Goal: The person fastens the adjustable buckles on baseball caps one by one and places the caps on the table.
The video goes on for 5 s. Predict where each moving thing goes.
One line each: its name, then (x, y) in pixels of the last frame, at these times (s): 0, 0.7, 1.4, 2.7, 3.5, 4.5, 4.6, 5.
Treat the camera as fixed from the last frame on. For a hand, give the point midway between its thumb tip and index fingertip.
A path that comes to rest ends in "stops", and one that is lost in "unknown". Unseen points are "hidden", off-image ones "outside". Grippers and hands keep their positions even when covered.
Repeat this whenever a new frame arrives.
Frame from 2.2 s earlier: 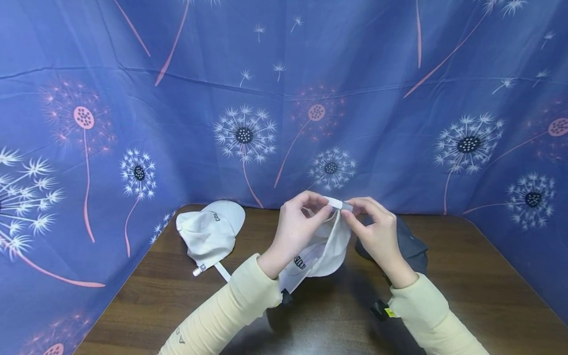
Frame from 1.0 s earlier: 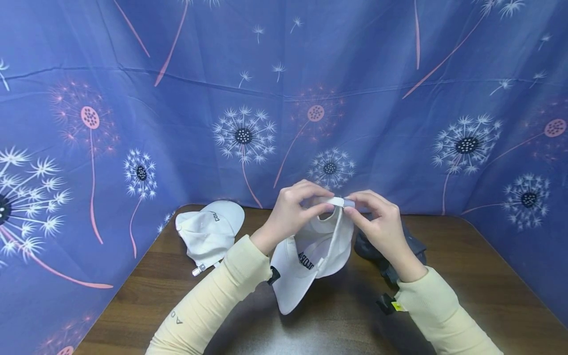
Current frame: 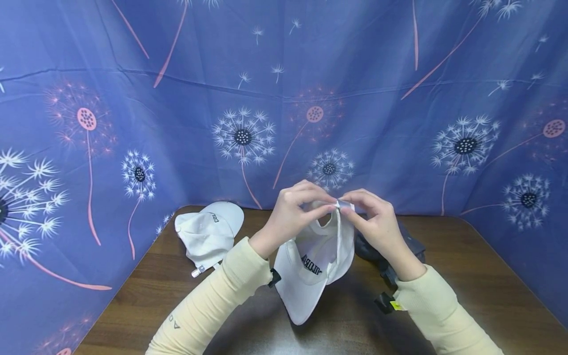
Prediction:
white baseball cap: (313, 260) (315, 263) (309, 265) (311, 268) (307, 268) (303, 268) (304, 268) (309, 260)
left hand: (341, 206) (345, 210) (339, 212) (336, 218) (335, 219) (329, 213) (329, 211) (327, 205)
right hand: (346, 206) (344, 209) (341, 212) (350, 214) (357, 209) (367, 202) (369, 200) (375, 197)

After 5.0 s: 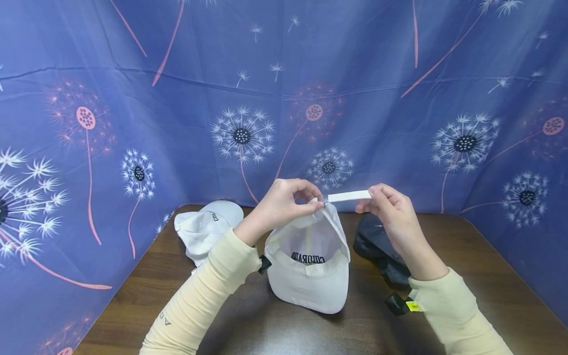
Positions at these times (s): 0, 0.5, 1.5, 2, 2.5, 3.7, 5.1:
white baseball cap: (308, 258) (306, 255) (308, 260) (307, 271) (308, 280) (322, 285) (329, 277)
left hand: (326, 204) (324, 200) (330, 204) (332, 216) (336, 227) (309, 216) (308, 244)
right hand: (374, 195) (367, 196) (336, 209) (336, 217) (341, 224) (351, 227) (353, 222)

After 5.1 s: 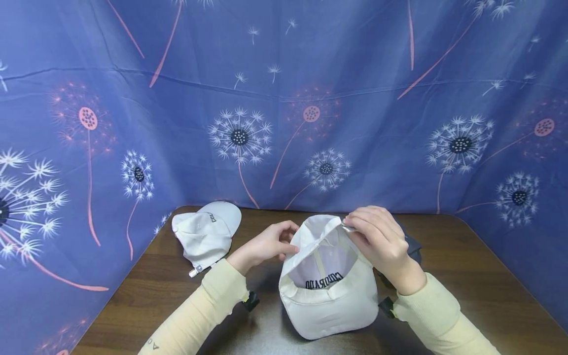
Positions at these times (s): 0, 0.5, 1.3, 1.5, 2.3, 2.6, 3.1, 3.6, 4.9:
white baseball cap: (327, 278) (321, 257) (305, 218) (306, 219) (318, 240) (322, 245) (322, 248) stops
left hand: (306, 245) (298, 228) (285, 199) (285, 196) (299, 205) (306, 211) (310, 219) (311, 231) (315, 243)
right hand: (351, 223) (356, 227) (349, 248) (348, 255) (350, 221) (342, 221) (341, 224) (339, 236) (343, 245)

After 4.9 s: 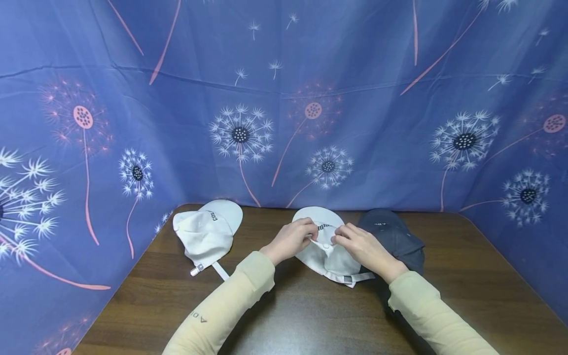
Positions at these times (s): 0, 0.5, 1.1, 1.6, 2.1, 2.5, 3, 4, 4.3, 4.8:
white baseball cap: (207, 233) (207, 233) (207, 233) (207, 233) (207, 233) (207, 233) (213, 234) (217, 236) (220, 236) (225, 236)
left hand: (316, 240) (315, 240) (286, 233) (242, 232) (199, 233) (186, 226) (188, 231) (203, 221) (211, 215) (219, 209)
right hand: (344, 242) (344, 240) (336, 242) (307, 254) (284, 259) (270, 258) (264, 262) (263, 263) (262, 260) (259, 248)

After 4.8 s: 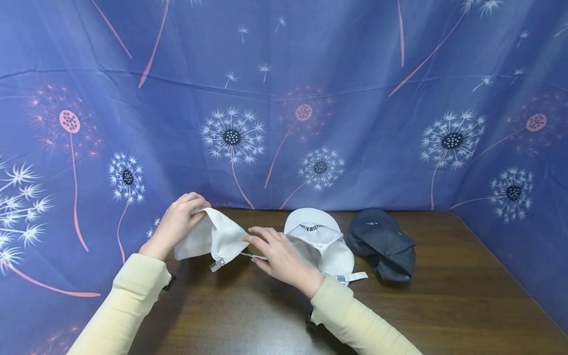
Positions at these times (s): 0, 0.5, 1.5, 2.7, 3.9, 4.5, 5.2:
white baseball cap: (213, 239) (227, 238) (253, 239) (287, 249) (292, 251) (291, 250) (284, 252)
left hand: (211, 212) (225, 207) (251, 201) (290, 208) (302, 233) (298, 225) (303, 217)
right hand: (251, 250) (257, 243) (291, 229) (328, 218) (327, 219) (328, 220) (324, 223)

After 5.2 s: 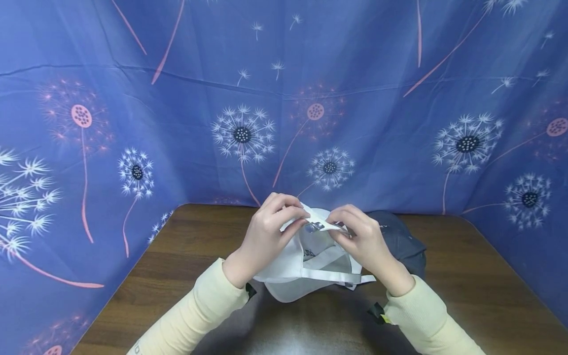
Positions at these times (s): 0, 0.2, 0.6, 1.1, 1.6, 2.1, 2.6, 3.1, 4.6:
left hand: (313, 219) (313, 220) (312, 219) (314, 219) (319, 225) (317, 226) (319, 229) (319, 228) (326, 238)
right hand: (334, 225) (330, 228) (328, 232) (330, 228) (324, 225) (329, 226) (328, 226) (332, 232) (332, 249)

